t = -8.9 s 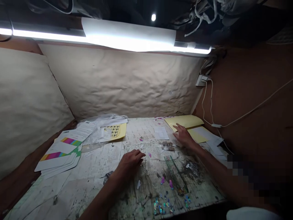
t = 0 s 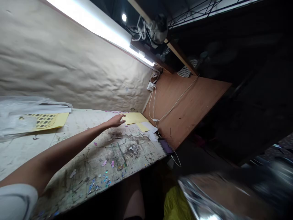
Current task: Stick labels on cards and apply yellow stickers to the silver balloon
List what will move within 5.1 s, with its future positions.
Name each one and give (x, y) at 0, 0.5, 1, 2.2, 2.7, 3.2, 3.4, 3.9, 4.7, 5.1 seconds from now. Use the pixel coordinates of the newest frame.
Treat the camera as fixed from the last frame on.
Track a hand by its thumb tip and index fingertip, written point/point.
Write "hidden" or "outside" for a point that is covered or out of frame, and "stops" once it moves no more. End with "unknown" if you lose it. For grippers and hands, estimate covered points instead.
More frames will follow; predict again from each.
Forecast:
clear plastic bag: hidden (91, 170) (95, 166) (85, 124) (99, 157) (98, 156) (102, 157) (108, 156) stops
silver foil balloons: hidden (90, 173) (95, 167) (84, 125) (100, 159) (98, 159) (102, 158) (109, 156) stops
left hand: (126, 121)/(125, 116) (59, 152)/(62, 140) (86, 166)/(90, 148) (49, 154)/(46, 154) (50, 167)/(39, 183) (85, 138)/(88, 137) (77, 144)/(75, 144) (95, 161)/(93, 159) (101, 162)/(103, 165) (98, 161)/(96, 166)

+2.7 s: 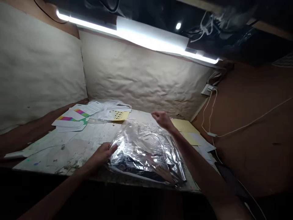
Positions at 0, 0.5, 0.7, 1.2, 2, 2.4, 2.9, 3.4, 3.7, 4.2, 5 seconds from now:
clear plastic bag: (146, 153) (145, 152) (147, 154) (152, 155) (150, 155) (152, 155) (151, 155) (153, 154) (155, 153) (154, 156) (154, 153)
silver foil balloons: (146, 155) (145, 154) (147, 155) (153, 157) (151, 156) (152, 156) (152, 157) (154, 156) (156, 155) (155, 157) (155, 154)
left hand: (119, 146)/(113, 154) (137, 133)/(139, 133) (132, 136)/(131, 136) (142, 155)/(141, 152) (147, 158)/(148, 162) (145, 157)/(143, 159) (147, 155)/(146, 157) (148, 164)/(146, 160) (132, 161)/(130, 161) (127, 153)/(128, 141) (106, 135)/(104, 129)
right hand: (152, 116)/(151, 116) (143, 168)/(139, 155) (155, 169)/(148, 157) (152, 147)/(148, 141) (153, 146)/(149, 140) (151, 147)/(148, 141) (151, 147)/(148, 142) (151, 147)/(148, 142) (154, 149)/(151, 144) (153, 146)/(152, 147) (119, 152)/(114, 152)

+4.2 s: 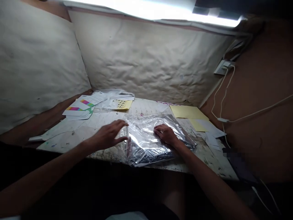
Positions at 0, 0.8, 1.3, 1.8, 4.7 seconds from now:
clear plastic bag: (156, 141) (155, 137) (153, 150) (165, 164) hidden
silver foil balloons: (157, 142) (156, 138) (158, 148) (167, 161) (149, 126)
left hand: (128, 138)/(129, 127) (107, 122)/(106, 116) (134, 190)/(139, 188) outside unknown
right hand: (155, 131)/(154, 132) (121, 137)/(116, 136) (141, 177)/(133, 168) (171, 189)/(161, 169) unknown

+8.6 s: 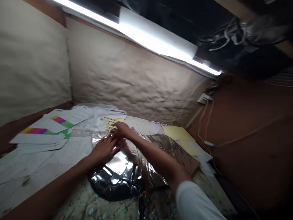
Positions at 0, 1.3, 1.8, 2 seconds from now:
silver foil balloons: (137, 164) (144, 165) (136, 166) (127, 166)
yellow sticker sheet: (113, 123) (115, 124) (147, 135) (156, 143)
left hand: (121, 147)/(121, 138) (122, 148)/(123, 136) (120, 147)/(120, 140) (123, 138)/(122, 134)
right hand: (115, 130)/(114, 128) (115, 118)/(114, 120) (170, 129)/(168, 126) (178, 135)/(181, 127)

